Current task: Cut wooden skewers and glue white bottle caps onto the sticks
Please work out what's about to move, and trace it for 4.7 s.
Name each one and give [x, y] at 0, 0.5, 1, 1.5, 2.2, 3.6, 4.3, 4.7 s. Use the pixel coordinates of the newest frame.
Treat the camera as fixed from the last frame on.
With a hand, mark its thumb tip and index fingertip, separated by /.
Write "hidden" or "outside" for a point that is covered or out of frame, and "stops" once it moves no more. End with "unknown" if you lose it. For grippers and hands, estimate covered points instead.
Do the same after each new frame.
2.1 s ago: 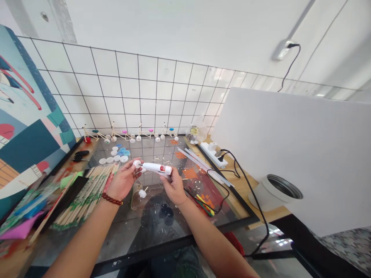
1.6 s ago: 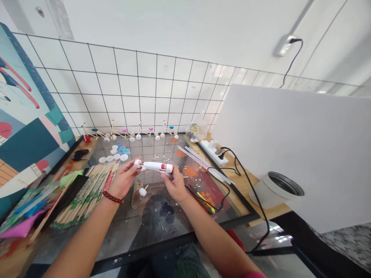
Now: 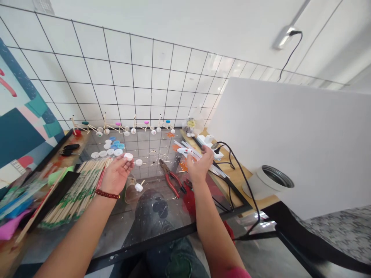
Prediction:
white bottle cap: [128, 157] [147, 173] [159, 162] [156, 164] [156, 166] stops
white bottle cap with short stick: [139, 187] [139, 187] [139, 186] [144, 168] [148, 169] stops
left hand: [128, 158]/[126, 156] [147, 170]/[148, 161] [143, 192]/[138, 182] [149, 173]/[144, 166] [152, 173]/[149, 165] [151, 170]/[146, 165] [146, 168]/[145, 167] [149, 170]/[146, 169]
right hand: [186, 155]/[198, 147] [148, 180]/[147, 168] [159, 167]/[159, 162] [156, 168]/[155, 164] [158, 167]/[155, 167] [157, 168]/[155, 166] [154, 170]/[153, 165] [153, 172]/[152, 166]

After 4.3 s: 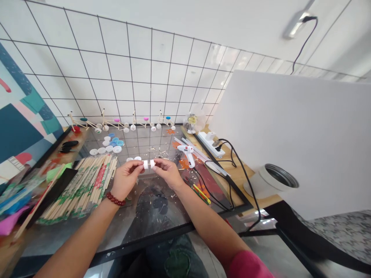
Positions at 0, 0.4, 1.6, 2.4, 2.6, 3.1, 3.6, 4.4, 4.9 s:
white bottle cap: [152, 164] [152, 164] [150, 169] [150, 166] [150, 166] [152, 167] [152, 167] [151, 170] [149, 171]
left hand: [144, 166]/[143, 164] [147, 167]/[145, 166] [147, 169]/[146, 170] [147, 168]/[144, 168] [146, 166]/[144, 167] [149, 171]/[149, 163] [149, 169]/[148, 163] [152, 174]/[150, 164] [152, 176]/[149, 167]
right hand: [152, 168]/[151, 162] [151, 170]/[150, 163] [149, 174]/[149, 167] [154, 166]/[152, 166] [155, 166]/[154, 167] [156, 165]/[155, 165] [150, 174]/[149, 161] [150, 174]/[149, 167] [150, 176]/[148, 169]

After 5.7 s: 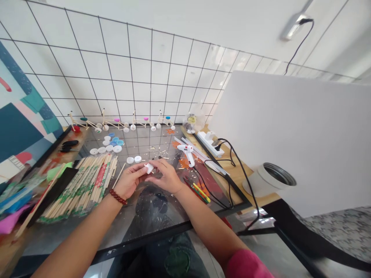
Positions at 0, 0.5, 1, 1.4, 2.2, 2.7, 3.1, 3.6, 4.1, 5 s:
left hand: [149, 169]/[150, 164] [149, 170]/[147, 160] [147, 167]/[145, 165] [148, 169]/[146, 160] [150, 169]/[148, 163] [151, 169]/[150, 167] [150, 169]/[149, 165] [150, 168]/[150, 166] [152, 174]/[152, 162] [151, 176]/[151, 165]
right hand: [146, 179]/[147, 164] [151, 168]/[150, 163] [151, 169]/[150, 160] [151, 171]/[148, 163] [151, 171]/[147, 161] [150, 174]/[148, 162] [151, 175]/[148, 162] [148, 179]/[146, 163] [151, 173]/[149, 160] [149, 176]/[148, 161]

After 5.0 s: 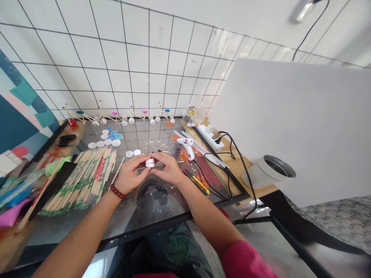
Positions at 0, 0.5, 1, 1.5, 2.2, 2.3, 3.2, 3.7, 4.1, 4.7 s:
left hand: [151, 170]/[151, 160] [149, 167]/[149, 156] [146, 164]/[150, 158] [147, 165]/[150, 156] [150, 166]/[148, 159] [150, 166]/[148, 159] [150, 166]/[148, 157] [149, 165]/[149, 157] [149, 166]/[147, 154] [144, 163]/[144, 164]
right hand: [149, 171]/[148, 156] [151, 164]/[148, 156] [152, 163]/[148, 159] [149, 167]/[148, 156] [151, 166]/[147, 159] [151, 166]/[148, 160] [153, 162]/[150, 160] [152, 162]/[148, 163] [157, 159]/[154, 160] [154, 163]/[151, 164]

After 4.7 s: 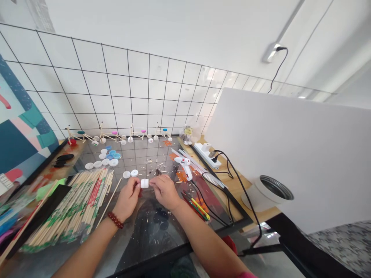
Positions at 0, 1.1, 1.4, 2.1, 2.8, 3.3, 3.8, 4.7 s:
left hand: [142, 184]/[141, 185] [147, 190]/[148, 180] [148, 190]/[147, 181] [148, 193]/[151, 184] [149, 190]/[148, 177] [143, 183]/[142, 176] [145, 186]/[146, 180] [142, 184]/[145, 184]
right hand: [152, 184]/[149, 185] [153, 186]/[149, 187] [151, 187]/[148, 188] [153, 190]/[150, 193] [154, 184]/[152, 185] [157, 183]/[152, 176] [150, 185]/[148, 177] [150, 186]/[147, 178]

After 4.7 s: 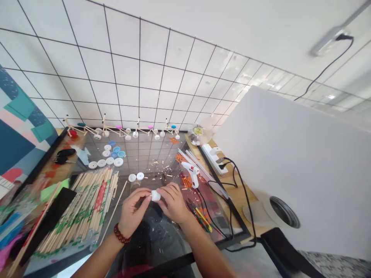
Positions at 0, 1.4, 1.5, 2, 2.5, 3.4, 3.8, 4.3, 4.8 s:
white hot glue gun: [191, 171] [189, 171] [189, 171] [190, 171] hidden hidden [176, 176] [159, 203] [157, 204]
white bottle cap: [157, 196] [147, 189] [146, 189] [136, 182] [136, 179] [140, 184] [135, 180] [135, 182] [136, 183]
white bottle cap with short stick: [154, 195] [143, 190] [142, 190] [134, 184] [133, 181] [137, 185] [132, 182] [131, 184] [133, 185]
left hand: [149, 197]/[152, 197] [148, 195]/[144, 183] [147, 193]/[144, 182] [133, 186]/[135, 174] [134, 184]/[135, 173] [136, 187]/[139, 178] [132, 185]/[132, 175] [131, 187]/[130, 176] [132, 189]/[131, 176]
right hand: [157, 198]/[155, 191] [187, 184]/[192, 173] [186, 183]/[190, 173] [197, 172]/[214, 168] unknown

